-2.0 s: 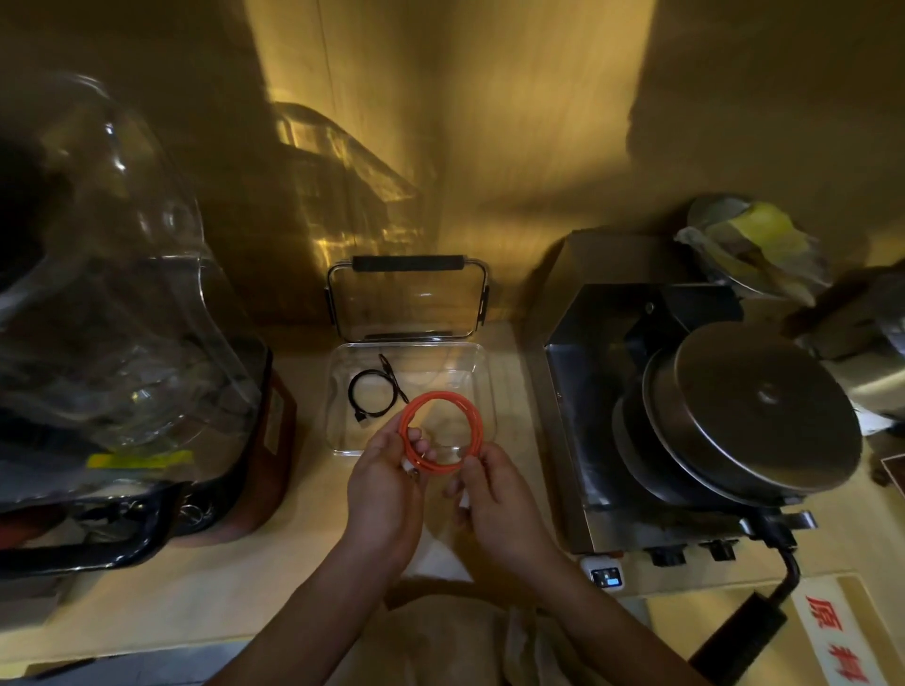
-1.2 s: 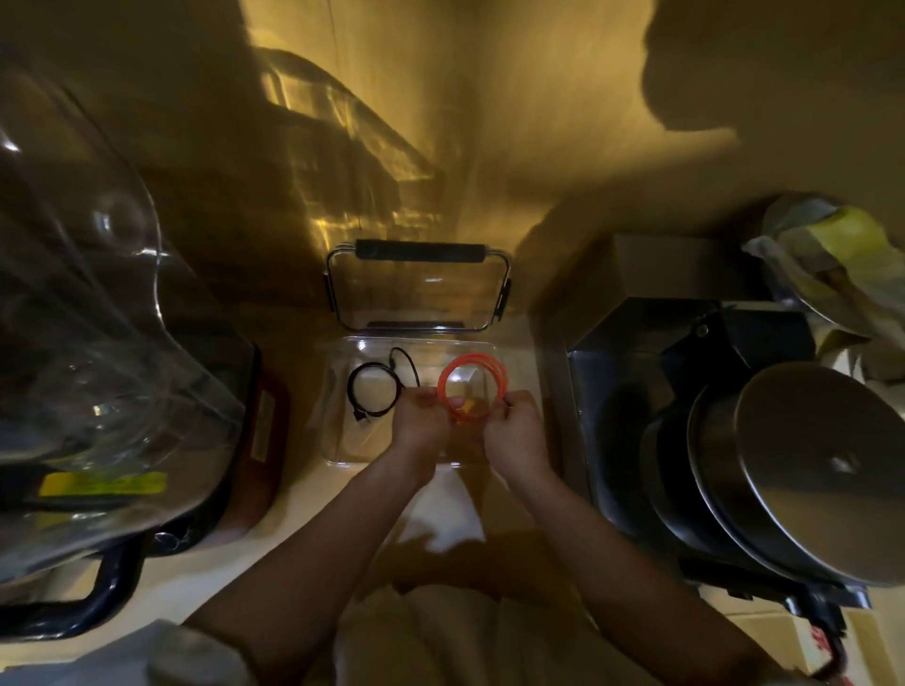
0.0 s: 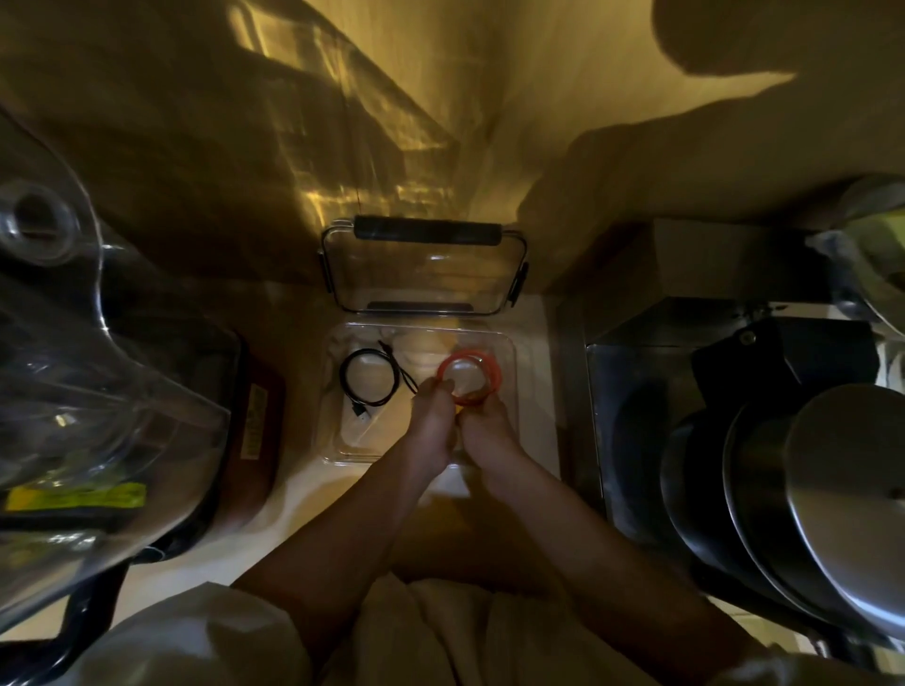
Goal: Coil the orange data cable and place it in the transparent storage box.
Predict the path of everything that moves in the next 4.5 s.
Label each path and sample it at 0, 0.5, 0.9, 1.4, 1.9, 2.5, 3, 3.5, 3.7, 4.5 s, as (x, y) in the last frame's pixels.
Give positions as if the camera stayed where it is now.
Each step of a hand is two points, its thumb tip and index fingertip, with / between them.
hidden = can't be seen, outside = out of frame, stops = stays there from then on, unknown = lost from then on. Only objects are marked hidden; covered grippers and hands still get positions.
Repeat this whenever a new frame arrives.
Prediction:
orange data cable: (468, 376) (470, 377) (467, 381) (465, 380) (458, 378) (448, 377) stops
left hand: (455, 385)/(468, 382) (459, 402)/(465, 401) (441, 405)/(448, 406) (423, 390)/(429, 391) (381, 404)/(393, 395) (394, 414)/(392, 394) (389, 417)/(391, 397) (386, 405)/(393, 394) (389, 394)/(396, 405) (361, 397)/(370, 363)
right hand: (450, 404)/(465, 390) (457, 413)/(448, 403) (469, 418)/(455, 404) (475, 409)/(462, 397) (420, 368)/(420, 366) (443, 378)/(447, 363) (435, 371)/(422, 367) (450, 358)/(441, 361) (457, 370)/(454, 371) (430, 380)/(433, 366)

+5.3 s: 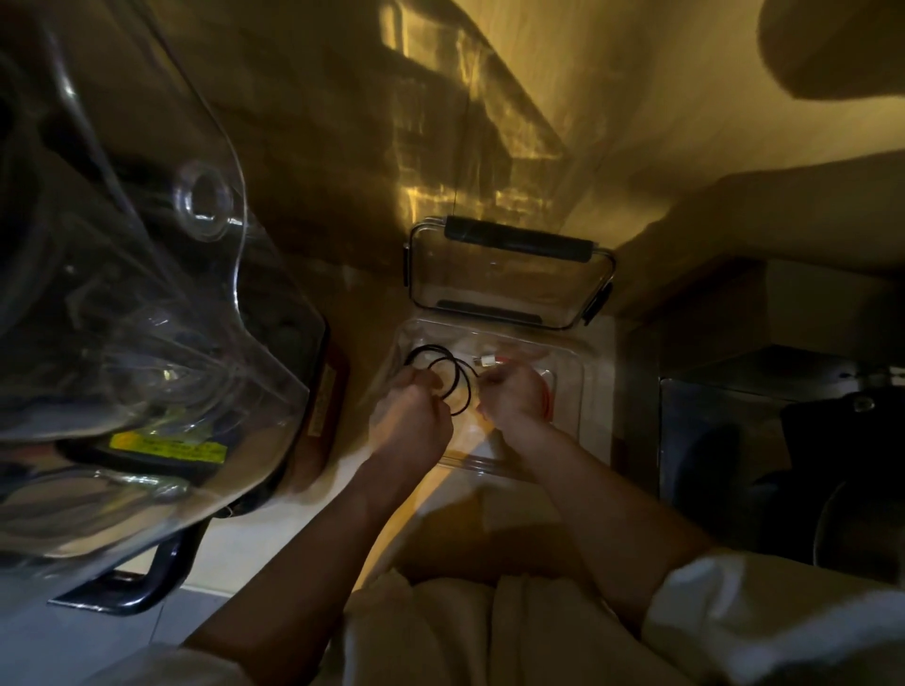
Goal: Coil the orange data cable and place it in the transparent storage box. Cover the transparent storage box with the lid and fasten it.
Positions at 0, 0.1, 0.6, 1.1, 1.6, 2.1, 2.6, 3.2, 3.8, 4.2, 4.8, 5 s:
transparent lid with black latches: (508, 276) (508, 276) (508, 276) (508, 276) (508, 276) (508, 276) (508, 276) (506, 274) (519, 273) (535, 269) (518, 354) (518, 383)
left hand: (437, 397)/(438, 379) (435, 394)/(437, 380) (440, 408)/(430, 398) (437, 396)/(427, 376) (447, 415)/(441, 389) (445, 414)/(437, 390) (435, 352)/(445, 337) (440, 272)/(422, 255) (414, 268)/(416, 247) (379, 263)/(397, 252) (339, 293)/(365, 290) (359, 319)/(382, 311)
right hand: (484, 380)/(474, 383) (483, 384)/(474, 384) (468, 374)/(464, 379) (447, 377)/(449, 380) (441, 367)/(464, 378) (470, 370)/(469, 383) (522, 355)/(517, 350) (573, 308)/(579, 284) (633, 302)/(617, 280) (701, 287)/(691, 260) (730, 331)/(681, 309) (691, 358)/(661, 328)

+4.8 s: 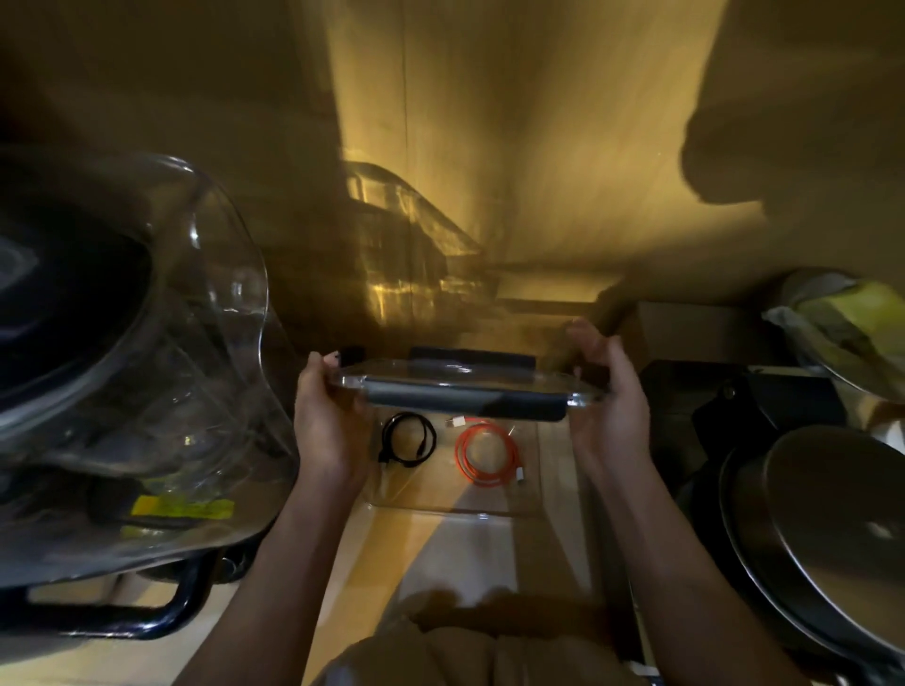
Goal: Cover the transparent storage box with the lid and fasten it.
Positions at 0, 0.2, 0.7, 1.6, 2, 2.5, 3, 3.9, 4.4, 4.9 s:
transparent lid with black latches: (465, 382) (471, 409) (467, 437) (452, 443) (453, 449) (457, 447) (465, 453) stops
left hand: (329, 352)/(348, 352) (345, 370)/(361, 370) (389, 430)/(407, 422) (399, 460)/(367, 445) (387, 457)/(366, 463) (379, 454)/(377, 467) (402, 484)/(380, 435) (397, 480)/(380, 457) (466, 528)/(435, 438) (464, 524)/(433, 447)
right hand: (608, 345)/(572, 335) (592, 371)/(571, 356) (554, 426)/(546, 418) (531, 438)/(525, 420) (533, 446)/(529, 429) (536, 446)/(531, 439) (540, 483)/(557, 450) (542, 489)/(539, 470) (478, 528)/(515, 444) (475, 522)/(516, 445)

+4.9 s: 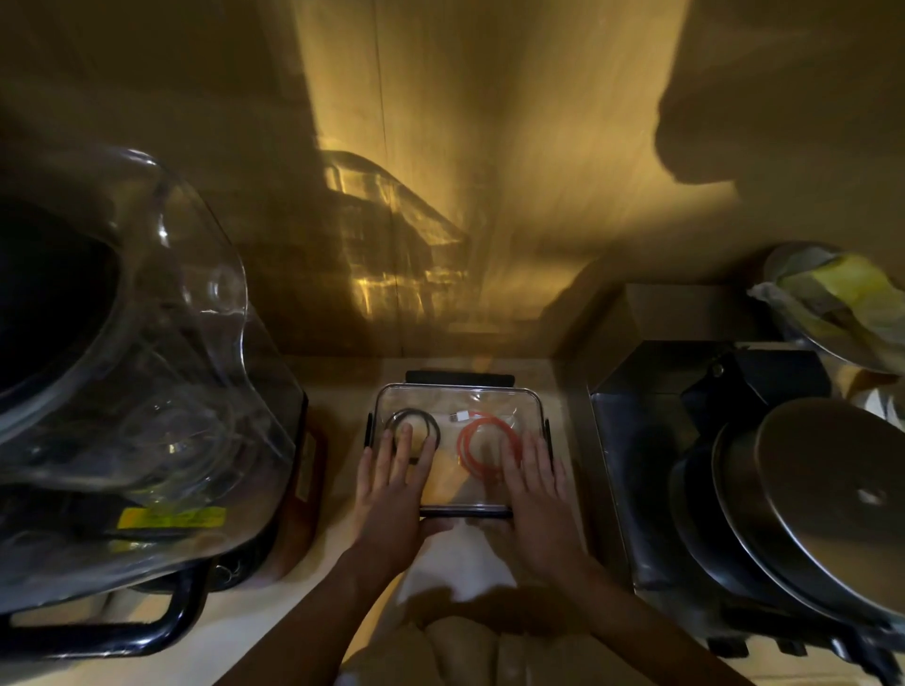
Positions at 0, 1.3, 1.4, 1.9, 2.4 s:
left hand: (462, 516)/(427, 441) (459, 466)/(444, 374) (458, 466)/(444, 375) (459, 451)/(443, 404) (417, 540)/(414, 502)
right hand: (473, 513)/(511, 434) (467, 480)/(485, 367) (468, 480)/(484, 369) (463, 474)/(485, 390) (516, 531)/(509, 467)

